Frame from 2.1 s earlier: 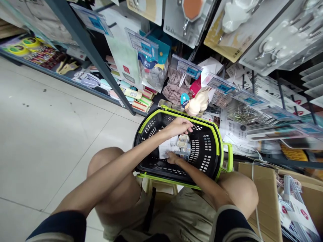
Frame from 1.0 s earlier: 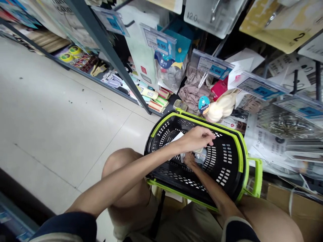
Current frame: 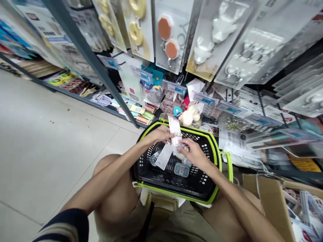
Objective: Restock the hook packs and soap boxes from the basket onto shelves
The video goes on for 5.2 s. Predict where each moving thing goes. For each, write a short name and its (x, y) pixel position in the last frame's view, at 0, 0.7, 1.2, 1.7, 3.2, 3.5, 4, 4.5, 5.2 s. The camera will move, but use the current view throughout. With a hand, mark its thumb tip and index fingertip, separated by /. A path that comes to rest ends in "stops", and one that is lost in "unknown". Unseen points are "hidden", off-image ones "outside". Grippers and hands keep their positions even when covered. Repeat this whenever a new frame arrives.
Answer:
white card of small silver hooks: (176, 136) (188, 123) (193, 117) (194, 117) (266, 56) (261, 57) (260, 54) (260, 50) (264, 53)
left hand: (179, 137)/(175, 139) (181, 127)/(183, 126) (180, 127)/(180, 126) (182, 126)/(181, 125) (231, 90)/(220, 84) (227, 91)/(223, 82) (222, 99)/(225, 84) (221, 107)/(226, 85) outside
right hand: (179, 148)/(178, 144) (193, 139)/(190, 139) (196, 134)/(194, 135) (198, 132)/(196, 135) (258, 94)/(249, 93) (257, 94)/(258, 88) (251, 96)/(260, 84) (249, 100)/(250, 90) outside

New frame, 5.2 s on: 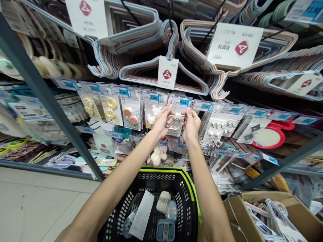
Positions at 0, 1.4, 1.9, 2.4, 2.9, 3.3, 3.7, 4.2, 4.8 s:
card of dark diamond-shaped hooks: (142, 214) (140, 213) (145, 208) (147, 201) (152, 171) (152, 160) (152, 158) (147, 157) (148, 157)
left hand: (173, 104)/(174, 107) (138, 194)/(136, 189) (135, 189)/(133, 186) (138, 180)/(127, 187) (142, 171)/(148, 173) (147, 174)/(146, 175) (146, 172)/(145, 173) (150, 183)/(146, 186) (150, 183)/(146, 186)
right hand: (190, 106)/(186, 110) (146, 220)/(147, 211) (136, 225)/(141, 224) (157, 201)/(155, 196) (160, 191)/(163, 185) (157, 184)/(161, 179) (156, 182)/(156, 182) stops

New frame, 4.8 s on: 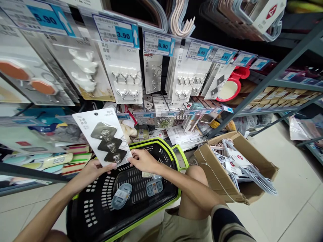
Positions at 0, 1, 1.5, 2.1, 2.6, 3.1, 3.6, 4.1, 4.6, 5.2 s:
card of dark diamond-shaped hooks: (104, 138) (116, 145) (117, 145) (124, 155) (107, 141) (126, 118) (217, 100) (224, 92) (229, 92) (222, 88)
left hand: (118, 164)/(115, 168) (116, 168)/(114, 169) (116, 169)/(117, 167) (118, 170)/(119, 167) (113, 162)/(113, 166) (131, 147)/(126, 154) (206, 116)/(196, 123) (221, 107)/(209, 117) (227, 108)/(217, 120) (216, 105)/(214, 112)
right hand: (127, 161)/(125, 160) (127, 162)/(129, 164) (126, 165)/(129, 167) (128, 167)/(131, 169) (123, 157)/(126, 161) (144, 138)/(141, 141) (210, 121)/(206, 118) (223, 112)/(220, 112) (229, 113)/(227, 112) (222, 109)/(222, 109)

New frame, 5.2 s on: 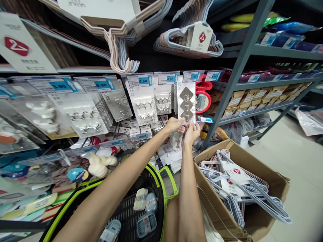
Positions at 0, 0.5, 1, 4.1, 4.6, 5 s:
left hand: (185, 120)/(185, 127) (179, 123)/(180, 127) (176, 122)/(176, 126) (73, 204)/(74, 210) (74, 205)/(77, 209) (79, 202)/(80, 206)
right hand: (193, 122)/(196, 122) (183, 127)/(185, 120) (179, 129)/(182, 121) unknown

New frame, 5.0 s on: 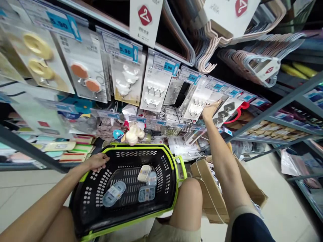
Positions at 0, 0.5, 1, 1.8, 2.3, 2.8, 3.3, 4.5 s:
grey pack of metal hooks: (173, 91) (173, 91) (173, 91) (178, 91) (179, 93) (170, 96) stops
right hand: (206, 104)/(220, 98) (206, 106)/(226, 103) (194, 123)/(198, 113) (169, 92)/(186, 87) (170, 103)/(189, 100) (117, 104)/(131, 90) (110, 84)/(140, 76) (114, 80)/(144, 77)

